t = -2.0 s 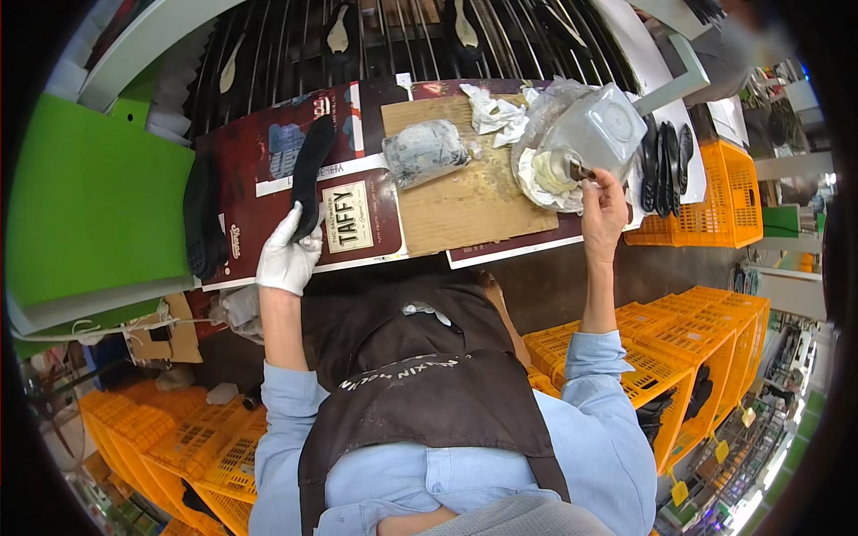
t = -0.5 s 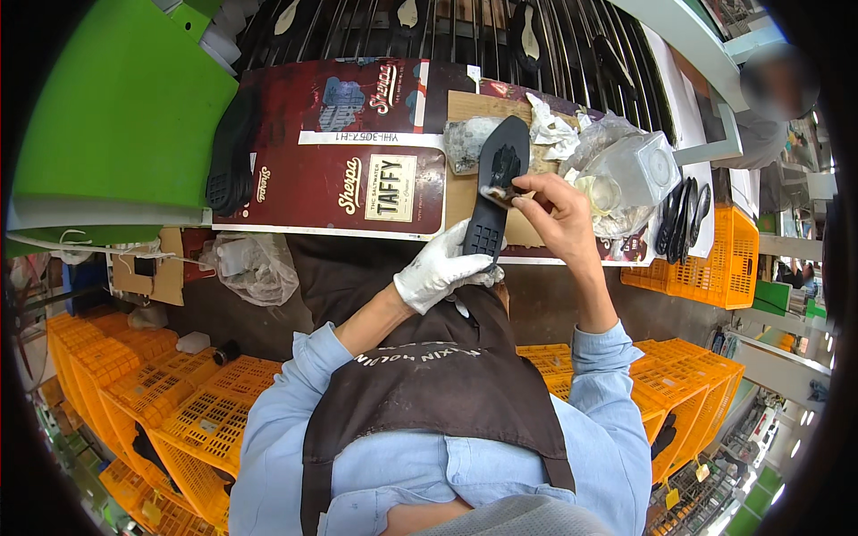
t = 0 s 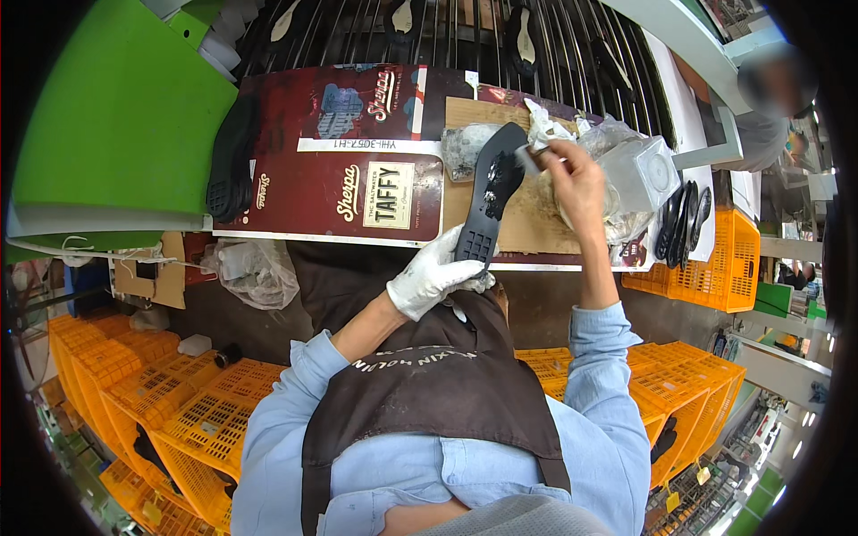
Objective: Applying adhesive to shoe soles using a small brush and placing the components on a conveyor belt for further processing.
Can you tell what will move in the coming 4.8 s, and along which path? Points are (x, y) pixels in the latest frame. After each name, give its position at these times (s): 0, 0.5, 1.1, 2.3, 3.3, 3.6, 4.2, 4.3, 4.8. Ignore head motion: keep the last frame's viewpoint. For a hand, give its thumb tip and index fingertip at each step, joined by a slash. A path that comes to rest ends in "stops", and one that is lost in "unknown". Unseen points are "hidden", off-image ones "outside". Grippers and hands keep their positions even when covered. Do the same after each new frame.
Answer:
small glue brush: (534, 159) (522, 149) (515, 129) (466, 199) (486, 186) (481, 185) (465, 232) (464, 250) (467, 260)
black shoe sole: (491, 196) (487, 196) (481, 197) (465, 211) (467, 193) (469, 196) (476, 191) (477, 190) (483, 188)
left hand: (479, 264)/(487, 236) (473, 263)/(483, 236) (463, 264)/(472, 229) (457, 259)/(466, 221) (461, 255)/(465, 214) (422, 222)/(466, 210) (405, 203)/(473, 200) (408, 204)/(476, 203) (410, 202)/(483, 205)
right hand: (548, 156)/(552, 143) (546, 139)/(545, 127) (528, 120)/(523, 111) (478, 179)/(466, 169) (505, 196)/(500, 182) (501, 203)/(499, 185) (484, 251)/(477, 236) (485, 267)/(478, 252) (485, 269)/(485, 254)

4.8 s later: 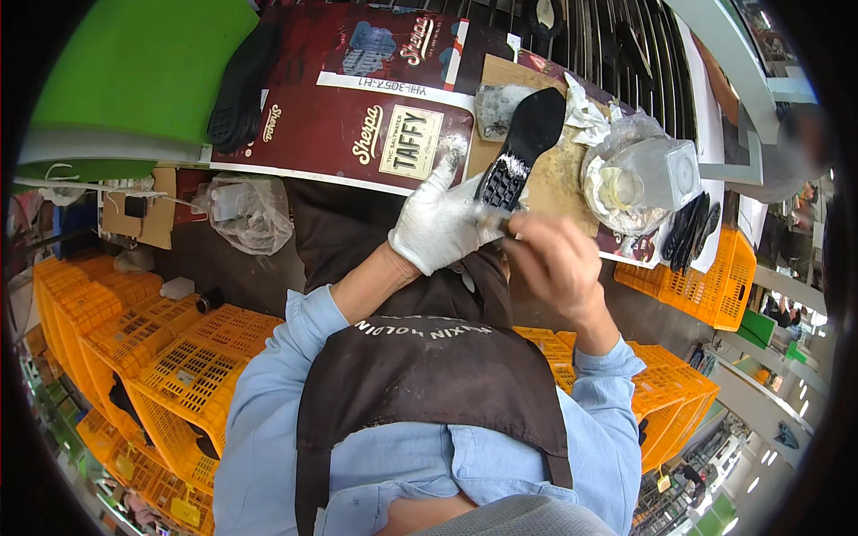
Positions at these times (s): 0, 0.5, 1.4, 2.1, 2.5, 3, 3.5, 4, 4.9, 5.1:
small glue brush: (497, 221) (501, 201) (550, 139) (555, 112) (561, 92) (537, 101) (516, 95) (488, 151) (535, 65) (547, 102)
black shoe sole: (521, 150) (527, 150) (523, 151) (521, 153) (515, 153) (507, 154) (507, 155) (497, 169) (504, 151) (506, 156)
left hand: (440, 151)/(518, 168) (438, 147)/(524, 170) (477, 177)/(511, 179) (470, 179)/(500, 169) (454, 174)/(482, 163) (443, 176)/(477, 158) (441, 172)/(475, 155) (439, 170)/(473, 152) (432, 171)/(469, 156) (433, 173)/(470, 158)
right hand: (513, 234)/(519, 217) (509, 228)/(514, 214) (579, 136)/(581, 124) (576, 109)/(576, 98) (573, 90)/(575, 81) (551, 95)/(546, 85) (535, 90)/(530, 77) (511, 117)/(503, 107) (550, 69)/(546, 57) (563, 90)/(560, 80)

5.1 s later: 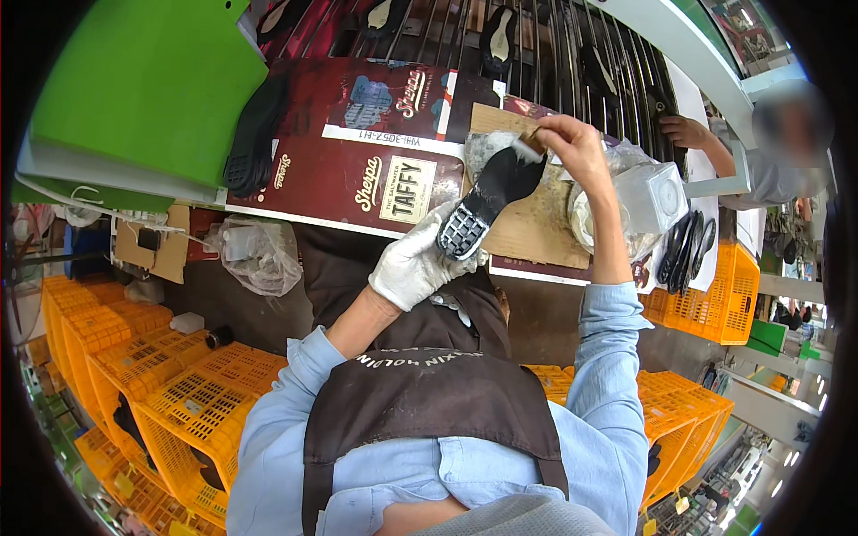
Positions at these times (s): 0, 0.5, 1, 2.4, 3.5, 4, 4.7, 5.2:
small glue brush: (531, 143) (546, 147) (507, 186) (575, 200) (569, 205) (576, 227) (571, 235) (564, 223)
black shoe sole: (492, 198) (493, 198) (492, 203) (413, 138) (464, 153) (633, 83) hidden hidden
left hand: (426, 218)/(461, 202) (439, 249)/(465, 204) (465, 265)/(472, 202) (341, 190)/(375, 149) (454, 268)/(442, 179) (604, 222)/(567, 68) (548, 117)/(550, 116) (327, 170)/(323, 159)
right hand: (545, 131)/(542, 121) (560, 142)/(559, 135) (528, 173)/(526, 158) (595, 206)/(602, 190) (587, 209)/(594, 195) (591, 232)/(596, 219) (587, 240)/(591, 225) (575, 230)/(581, 209)

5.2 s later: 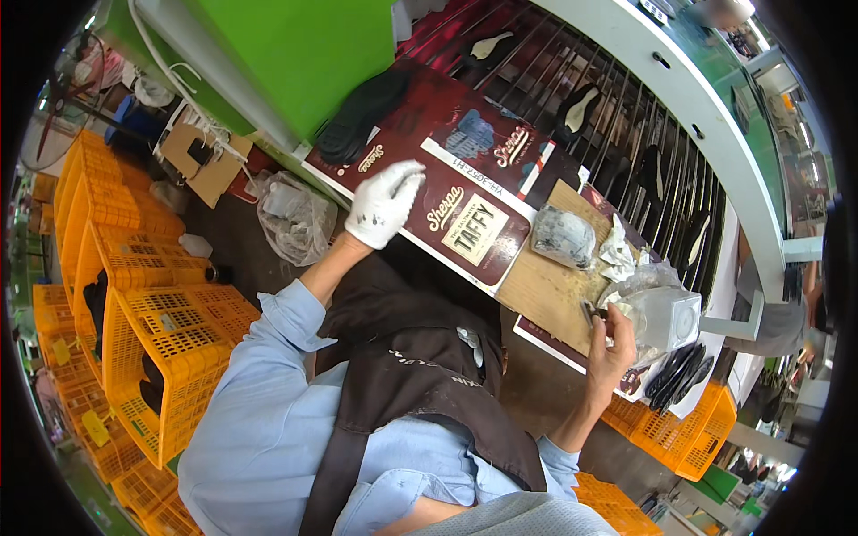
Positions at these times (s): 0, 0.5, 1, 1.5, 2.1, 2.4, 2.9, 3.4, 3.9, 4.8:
small glue brush: (593, 312) (629, 326) (639, 329) (639, 329) (632, 321) (637, 324) (636, 323) stops
black shoe sole: hidden hidden hidden (366, 102) (426, 133) (455, 111) (468, 175) (463, 169) (471, 160) (488, 202)
black shoe sole: hidden hidden hidden hidden hidden hidden hidden (455, 187) (470, 173) (458, 180)
left hand: (418, 179)/(419, 167) (362, 145)/(335, 112) (362, 141)/(336, 115) (356, 132)/(334, 102) (406, 131)/(423, 145) (426, 147)/(428, 145) (448, 225)/(434, 183) (436, 194)/(420, 169) (443, 192)/(450, 184) (462, 233)/(466, 230)
right hand: (599, 322)/(611, 306) (631, 338)/(640, 326) (639, 340)/(650, 330) (643, 339)/(653, 328) (636, 336)/(648, 325) (640, 337)/(651, 326) (638, 334)/(649, 326) (641, 324)/(650, 319) (639, 330)/(648, 325) (635, 329)/(643, 323)

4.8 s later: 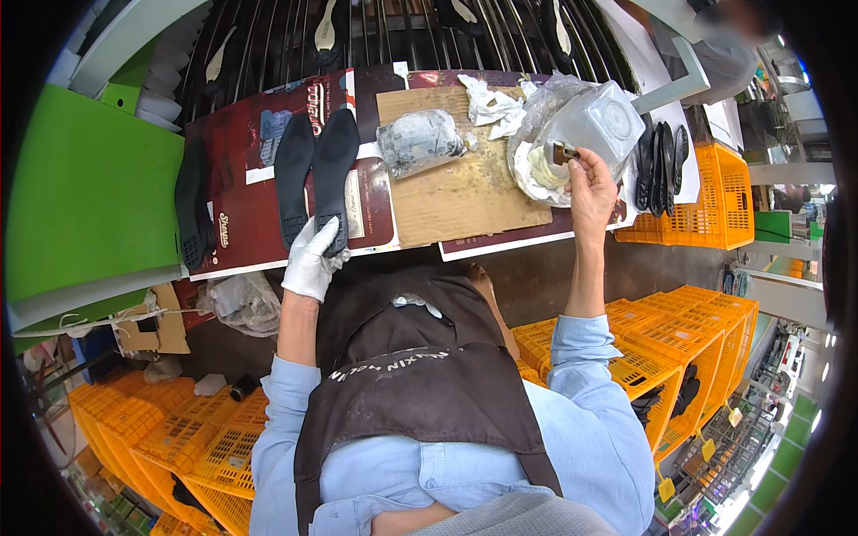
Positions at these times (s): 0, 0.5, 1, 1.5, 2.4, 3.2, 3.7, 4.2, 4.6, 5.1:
small glue brush: (562, 153) (560, 137) (438, 132) (464, 147) (455, 125) (437, 107) (409, 139) (412, 201) (402, 141) (395, 148)
black shoe sole: (332, 174) (406, 165) (434, 185) (434, 186) (429, 188) (422, 192) (417, 199) (412, 213) (412, 200) (405, 203)
left hand: (332, 220)/(337, 212) (399, 234)/(406, 220) (443, 261)/(444, 225) (442, 261)/(443, 222) (434, 265)/(438, 229) (420, 268)/(426, 224) (416, 264)/(423, 220) (410, 262)/(420, 219) (410, 261)/(420, 220) (404, 260)/(413, 217)
right hand: (572, 163)/(576, 150) (569, 144)/(566, 130) (459, 144)/(456, 126) (480, 145)/(480, 127) (474, 103)/(473, 91) (447, 97)/(439, 91) (419, 121)/(410, 114) (411, 163)/(400, 156) (407, 116)/(401, 108) (401, 137)/(394, 130)

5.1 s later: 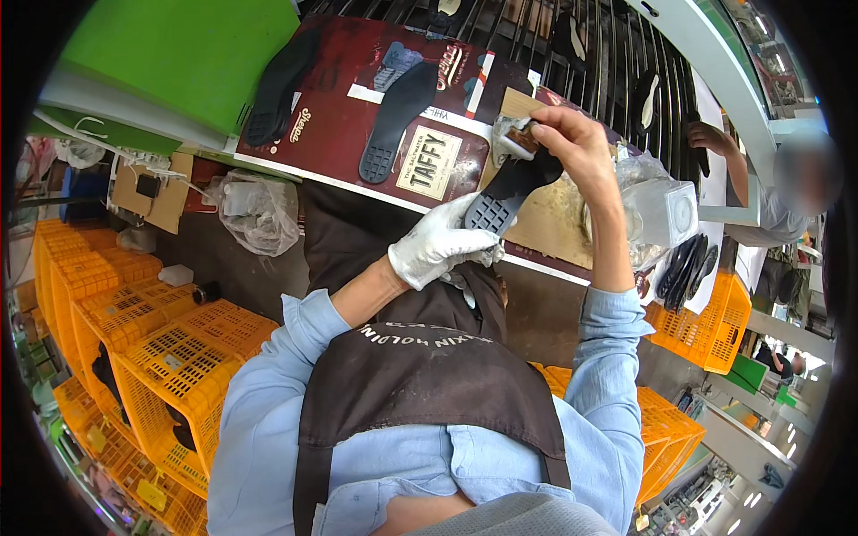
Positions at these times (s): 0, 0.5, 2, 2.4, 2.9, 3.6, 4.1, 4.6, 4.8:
small glue brush: (519, 141) (499, 167) (501, 242) (501, 252) (504, 224) (556, 165) (592, 138) (565, 128) (559, 127)
black shoe sole: (511, 190) (504, 196) (529, 179) (531, 178) (536, 176) (532, 181) (531, 180) (525, 181) (519, 180)
left hand: (491, 238)/(505, 206) (492, 243)/(503, 204) (452, 172)/(524, 198) (457, 171)/(531, 200) (457, 171)/(532, 202) (488, 209)/(519, 213) (483, 209)/(508, 190) (466, 203)/(493, 186) (458, 201)/(489, 184)
right hand: (531, 134)/(525, 125) (521, 153)/(515, 134) (513, 265)/(517, 251) (513, 257)/(519, 243) (513, 248)/(519, 232) (580, 160)/(583, 151) (593, 139)/(596, 132) (580, 123)/(581, 115) (572, 120)/(569, 112)

